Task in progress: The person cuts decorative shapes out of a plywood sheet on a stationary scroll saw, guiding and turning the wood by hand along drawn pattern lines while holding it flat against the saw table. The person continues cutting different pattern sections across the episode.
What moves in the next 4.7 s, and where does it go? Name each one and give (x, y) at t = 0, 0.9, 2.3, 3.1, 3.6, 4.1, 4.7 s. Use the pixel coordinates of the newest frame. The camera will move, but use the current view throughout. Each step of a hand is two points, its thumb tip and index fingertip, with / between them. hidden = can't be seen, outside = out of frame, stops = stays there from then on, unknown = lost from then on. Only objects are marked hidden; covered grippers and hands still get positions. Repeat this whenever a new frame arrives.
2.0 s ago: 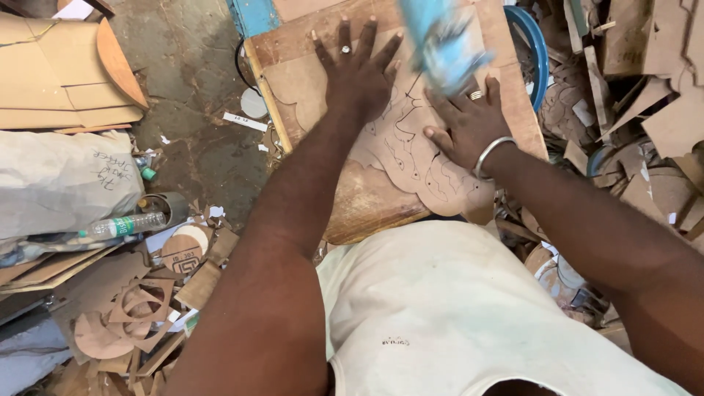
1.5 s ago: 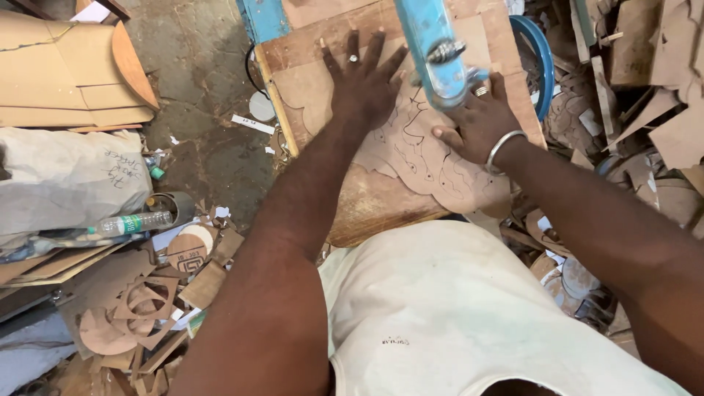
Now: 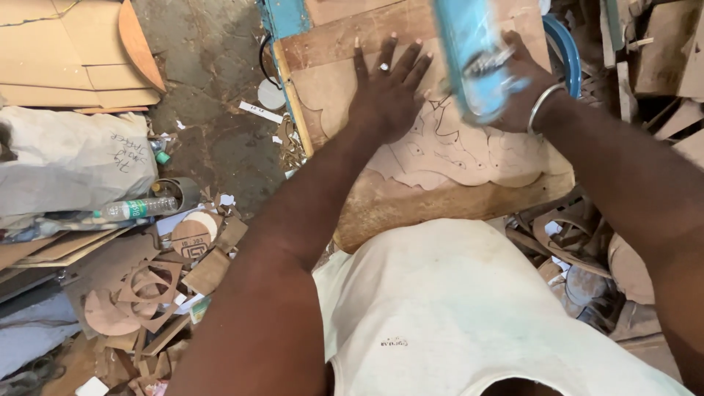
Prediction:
scalloped plywood sheet with drawn pattern: (453, 113) (458, 102) (448, 114) (443, 121) (441, 122) (446, 119) (453, 104)
left hand: (424, 91)/(426, 53) (425, 90)/(420, 49) (431, 57)/(431, 18) (430, 56)/(430, 18) (428, 52)/(425, 15) (429, 50)/(425, 12) (428, 63)/(420, 23)
right hand: (467, 123)/(450, 80) (470, 91)/(446, 61) (466, 113)/(473, 73) (457, 120)/(469, 93) (456, 116)/(472, 89) (457, 113)/(475, 82) (457, 100)/(452, 78)

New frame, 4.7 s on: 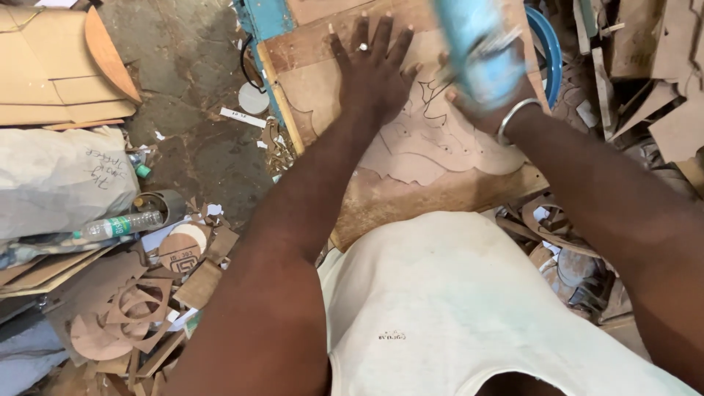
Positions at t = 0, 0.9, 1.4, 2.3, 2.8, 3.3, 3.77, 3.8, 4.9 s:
scalloped plywood sheet with drawn pattern: (443, 105) (442, 96) (438, 95) (438, 92) (433, 95) (435, 96) (436, 98) stops
left hand: (417, 66)/(407, 26) (411, 102)/(404, 60) (408, 101)/(401, 58) (405, 92)/(398, 51) (402, 88)/(399, 47) (403, 83)/(402, 43) (404, 79)/(402, 39) (405, 78)/(402, 39) (409, 74)/(404, 36)
right hand: (447, 101)/(441, 79) outside (486, 6)/(414, 1) (474, 7)/(403, 5) (487, 11)/outside (463, 28)/(432, 13) (438, 59)/(429, 28) (437, 62)/(429, 29) (455, 108)/(463, 49)

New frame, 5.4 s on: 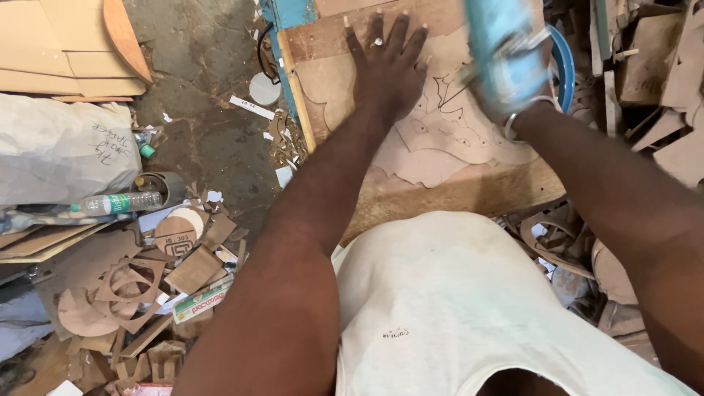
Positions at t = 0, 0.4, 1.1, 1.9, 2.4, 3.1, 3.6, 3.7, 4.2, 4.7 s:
left hand: (425, 61)/(422, 24) (423, 56)/(419, 20) (425, 91)/(420, 53) (429, 80)/(424, 44) (429, 77)/(422, 41) (430, 76)/(426, 38) (431, 76)/(425, 37) (430, 81)/(423, 41) (427, 96)/(412, 58) (427, 101)/(412, 59)
right hand: (480, 99)/(490, 50) (493, 107)/(509, 68) (484, 100)/(502, 58) (474, 94)/(493, 49) (472, 93)/(495, 63) (475, 94)/(495, 54) (475, 96)/(495, 56) (475, 95)/(494, 59) (473, 100)/(484, 54) (479, 93)/(491, 45)

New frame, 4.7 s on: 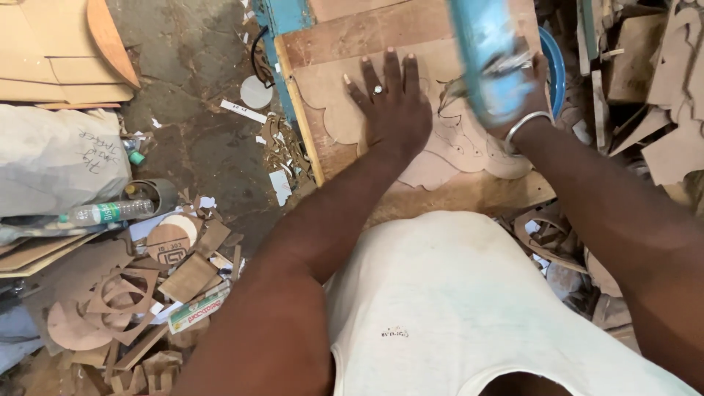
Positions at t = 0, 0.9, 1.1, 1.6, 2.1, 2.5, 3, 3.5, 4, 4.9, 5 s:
left hand: (422, 99)/(406, 58) (425, 90)/(415, 49) (427, 87)/(419, 46) (429, 82)/(424, 41) (430, 77)/(428, 37) (429, 71)/(430, 34) (432, 69)/(430, 32) (432, 64)/(431, 29) (432, 63)/(432, 27) (413, 73)/(400, 37) (413, 71)/(401, 35)
right hand: (472, 91)/(482, 44) (472, 95)/(482, 80) (468, 95)/(490, 66) (474, 94)/(494, 58) (470, 97)/(491, 58) (470, 99)/(496, 71) (469, 101)/(493, 76) (468, 106)/(484, 76) (464, 109)/(480, 82) (465, 106)/(487, 108) (466, 109)/(482, 104)

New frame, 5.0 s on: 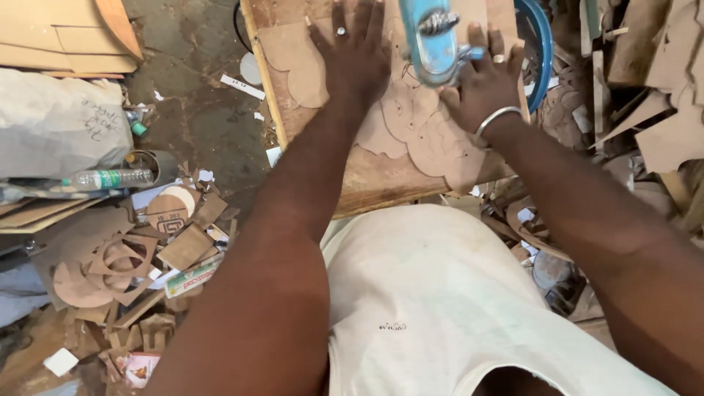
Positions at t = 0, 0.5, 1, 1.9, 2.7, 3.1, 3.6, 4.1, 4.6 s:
scalloped plywood sheet with drawn pattern: (418, 86) (418, 94) (421, 93) (413, 99) (409, 101) (408, 100) (406, 100) (413, 97) (424, 89)
left hand: (386, 43)/(375, 2) (394, 36)/outside (392, 53)/(373, 14) (396, 42)/(390, 1) (402, 41)/(399, 2) (404, 38)/outside (406, 35)/outside (401, 33)/outside (387, 64)/(390, 25)
right hand: (441, 86)/(462, 82) (440, 95)/(464, 77) (438, 96)/(456, 67) (433, 109)/(457, 89) (426, 117)/(449, 87) (422, 120)/(443, 85) (413, 127)/(437, 95) (426, 116)/(445, 87) (438, 93)/(434, 62)

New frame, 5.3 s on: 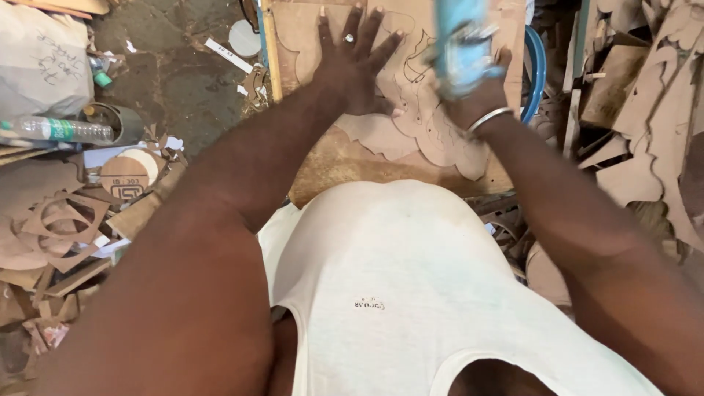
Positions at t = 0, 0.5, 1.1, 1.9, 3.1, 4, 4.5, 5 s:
scalloped plywood sheet with drawn pattern: (427, 77) (424, 76) (428, 78) (426, 77) (410, 103) (409, 99) (412, 102) (418, 102)
left hand: (398, 117)/(400, 32) (395, 112)/(400, 30) (396, 110)/(401, 28) (398, 108)/(404, 28) (408, 57)/(422, 25) (410, 55)/(421, 20) (406, 54)/(413, 18) (405, 62)/(409, 20)
right hand: (439, 83)/(440, 58) (432, 84)/(445, 55) (429, 82)/(444, 46) (433, 79)/(445, 48) (410, 139)/(445, 103) (411, 136)/(437, 100) (417, 132)/(438, 91) (425, 131)/(441, 89)

